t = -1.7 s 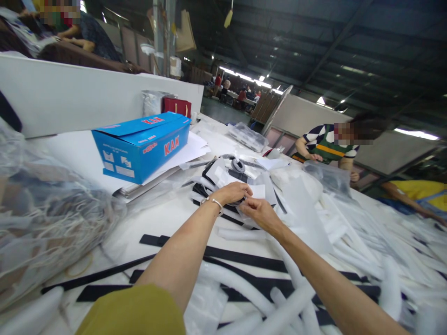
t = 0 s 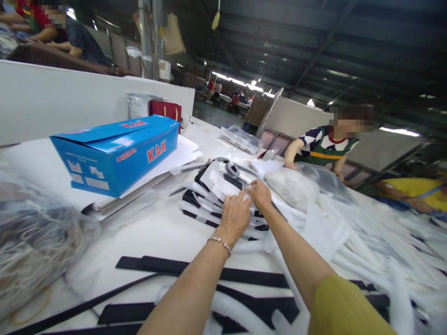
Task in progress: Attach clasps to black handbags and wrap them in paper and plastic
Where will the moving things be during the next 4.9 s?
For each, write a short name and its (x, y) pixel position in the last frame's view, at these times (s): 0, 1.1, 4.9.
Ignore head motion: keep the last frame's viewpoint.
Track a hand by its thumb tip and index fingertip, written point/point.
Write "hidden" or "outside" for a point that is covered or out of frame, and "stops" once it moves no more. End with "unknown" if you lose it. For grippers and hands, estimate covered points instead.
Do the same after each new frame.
left hand: (247, 207)/(251, 204) (255, 215)/(249, 209) (255, 214)/(250, 208)
right hand: (248, 188)/(251, 185) (240, 185)/(242, 182) unknown

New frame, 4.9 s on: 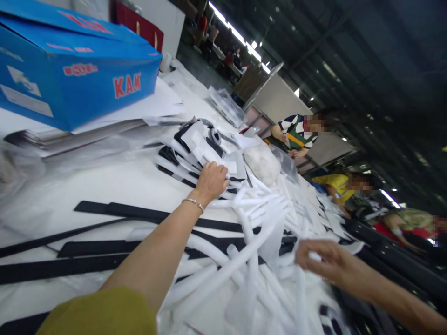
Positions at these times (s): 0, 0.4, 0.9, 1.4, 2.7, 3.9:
taped bundle of black and grey bag panels with coiled trim: (215, 156) (213, 153) (213, 151) (212, 152) (208, 149) (212, 156)
left hand: (230, 179)/(226, 174) (229, 180)/(226, 173) (230, 181)/(226, 174) (230, 180)/(226, 174) (230, 180)/(225, 173) (252, 206)/(253, 198)

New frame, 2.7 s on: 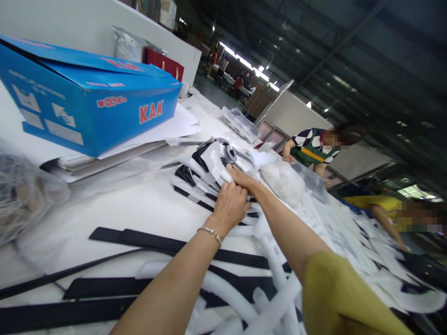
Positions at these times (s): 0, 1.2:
taped bundle of black and grey bag panels with coiled trim: (227, 169) (233, 178)
left hand: (253, 203)/(246, 195) (288, 242)/(286, 230)

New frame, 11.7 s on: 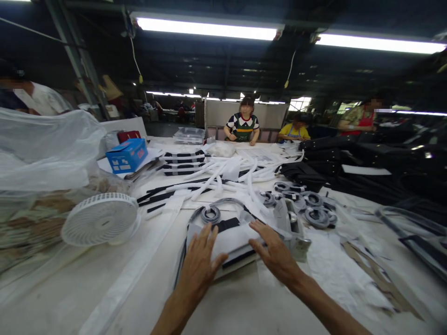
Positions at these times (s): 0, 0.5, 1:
left hand: (220, 252)/(214, 230) (196, 241)/(180, 232) unknown
right hand: (250, 242)/(249, 228) (239, 246)/(236, 257) (234, 233)/(231, 241)

